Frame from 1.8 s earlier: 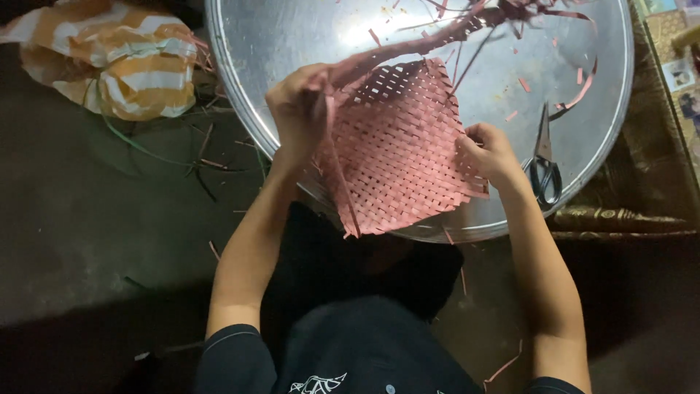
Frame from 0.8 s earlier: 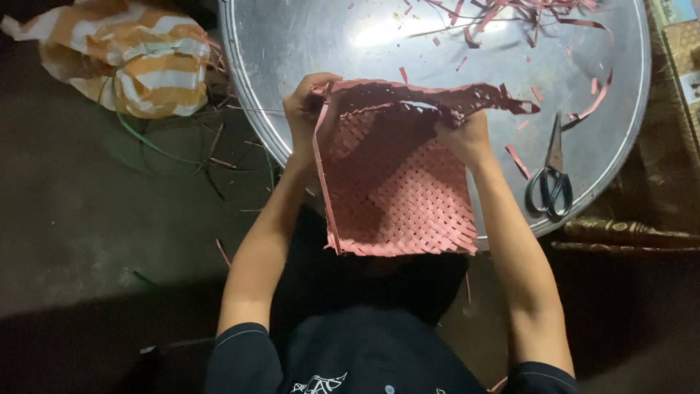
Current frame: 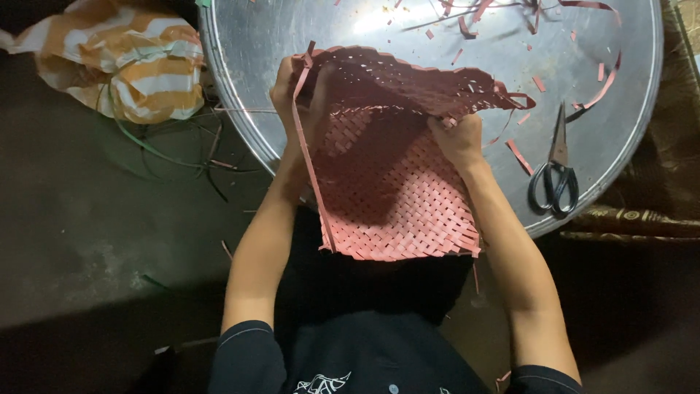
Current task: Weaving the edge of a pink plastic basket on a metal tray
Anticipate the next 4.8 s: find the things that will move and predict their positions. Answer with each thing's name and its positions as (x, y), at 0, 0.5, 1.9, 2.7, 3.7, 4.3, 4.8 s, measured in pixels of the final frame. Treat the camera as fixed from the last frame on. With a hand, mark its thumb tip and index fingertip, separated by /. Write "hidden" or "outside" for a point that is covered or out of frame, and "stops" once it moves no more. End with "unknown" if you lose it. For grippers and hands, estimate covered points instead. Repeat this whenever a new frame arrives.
left hand: (330, 62)/(324, 60) (336, 53)/(332, 42) (329, 50)/(323, 48) (329, 62)/(311, 50) stops
right hand: (435, 121)/(437, 120) (426, 119)/(448, 104) (484, 117)/(480, 109) (469, 136)/(457, 133) (448, 157)/(441, 127) (450, 156)/(448, 124) (476, 140)/(475, 147)

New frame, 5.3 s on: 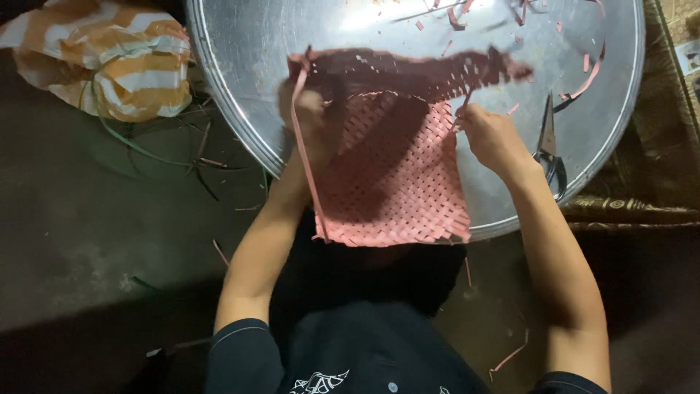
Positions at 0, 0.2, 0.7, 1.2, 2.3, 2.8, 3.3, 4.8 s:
pink woven plastic basket: (386, 142) (380, 154) (377, 155) (379, 153) (378, 158) (376, 160) (372, 167) (422, 117)
left hand: (300, 96)/(306, 67) (399, 117)/(394, 122) (444, 121)/(446, 116) (466, 127)/(465, 128) (432, 139)/(434, 113) (375, 154)/(370, 140) (346, 188)/(337, 189) (307, 99)/(308, 108)
right hand: (460, 122)/(464, 121) (468, 123)/(465, 126) (464, 127)/(461, 124) (464, 121)/(461, 124) (490, 104)/(480, 101) (477, 99)/(468, 101) (461, 146)/(477, 108) (494, 179)/(559, 172)

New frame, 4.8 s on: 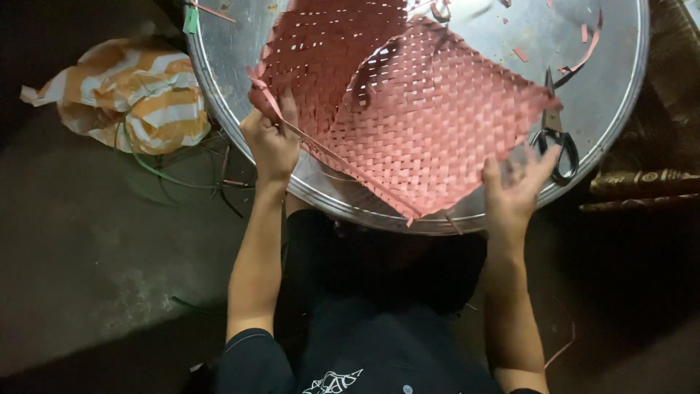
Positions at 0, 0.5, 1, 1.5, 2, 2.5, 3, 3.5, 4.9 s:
pink woven plastic basket: (399, 104) (408, 101) (401, 97) (410, 99) (409, 95) (418, 90) (427, 93) (435, 93) (427, 87)
left hand: (288, 101)/(291, 110) (284, 103)/(277, 107) (273, 104)/(300, 108) (322, 123)/(314, 105) (327, 134)/(325, 128) (328, 126)/(333, 126) (347, 138)/(342, 124) (356, 152)/(340, 125) (367, 157)/(368, 174)
right hand: (483, 157)/(548, 140) (504, 113)/(494, 102) (511, 128)/(499, 118) (529, 127)/(506, 125) (515, 115)/(507, 102) (537, 90)/(514, 93) (539, 150)/(518, 142) (483, 164)/(487, 145) (454, 163)/(453, 157)

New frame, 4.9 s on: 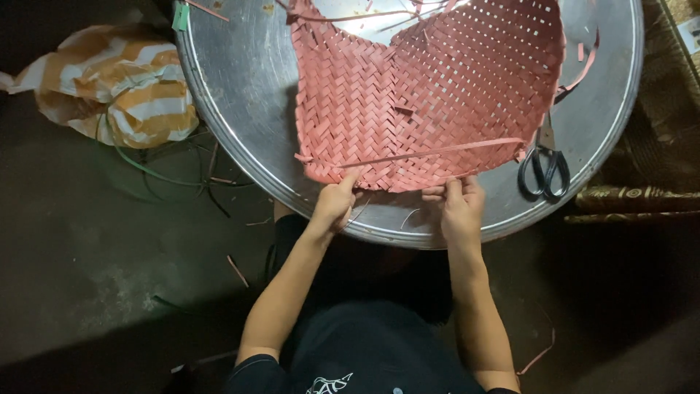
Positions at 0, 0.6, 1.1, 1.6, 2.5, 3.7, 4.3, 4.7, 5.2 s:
pink woven plastic basket: (427, 101) (432, 100) (428, 102) (446, 100) (442, 106) (464, 126) (482, 127) (453, 133) (356, 90)
left hand: (364, 170)/(363, 186) (358, 161)/(360, 177) (361, 181)/(358, 185) (369, 175)/(374, 200) (361, 175)/(355, 198) (391, 176)/(377, 149) (410, 190)/(380, 152) (364, 170)/(363, 155) (283, 123)/(280, 120)
right hand: (451, 179)/(450, 172) (458, 181)/(451, 177) (468, 181)/(460, 176) (453, 176)/(450, 171) (444, 184)/(441, 178) (464, 205)/(467, 194) (480, 221)/(476, 218) (481, 229)/(479, 222) (482, 228)/(482, 216)

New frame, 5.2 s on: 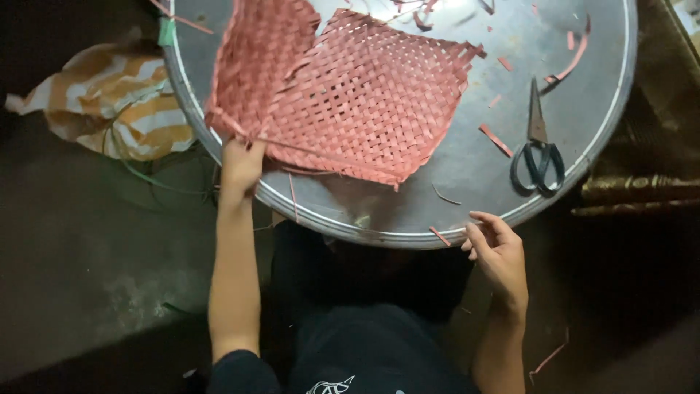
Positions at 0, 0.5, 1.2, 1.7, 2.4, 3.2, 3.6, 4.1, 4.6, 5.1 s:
pink woven plastic basket: (339, 93) (341, 95) (351, 98) (355, 95) (343, 103) (341, 97) (341, 101) (343, 104) (346, 104) (350, 107)
long curved pink strip: (584, 42) (584, 42) (584, 42) (584, 42) (584, 42) (584, 42) (584, 42) (595, 12) outside (526, 32)
left hand: (268, 130)/(266, 127) (257, 109)/(254, 98) (260, 124)/(259, 113) (274, 121)/(267, 125) (261, 107)/(262, 107) (264, 108)/(261, 103) (267, 111)/(257, 103) (267, 112)/(258, 110) (269, 111)/(254, 119) (262, 114)/(254, 120)
right hand: (470, 226)/(471, 213) (473, 229)/(477, 215) (469, 227)/(473, 211) (456, 210)/(463, 196) (452, 213)/(459, 199) (525, 161)/(531, 155) (555, 91)/(567, 72) (658, 6)/(655, 7) (523, 38)/(525, 30) (445, 6)/outside

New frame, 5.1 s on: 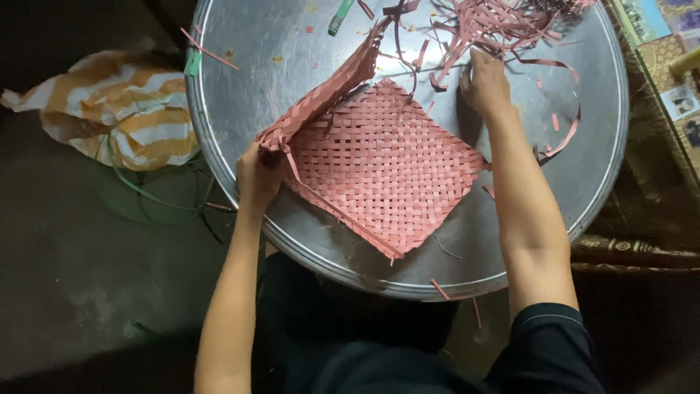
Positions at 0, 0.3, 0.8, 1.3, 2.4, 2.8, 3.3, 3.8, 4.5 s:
tangled bundle of pink strips: (498, 24) (481, 30) (479, 51) (476, 74) stops
thin pink plastic strip: hidden hidden hidden hidden (522, 243) (518, 240) (514, 236) (509, 237) (506, 231)
left hand: (284, 150)/(275, 155) (285, 145)/(278, 142) (293, 140)/(281, 134) (290, 138)/(277, 153) (294, 149)/(282, 143) stops
right hand: (464, 71)/(469, 55) (455, 84)/(467, 99) unknown

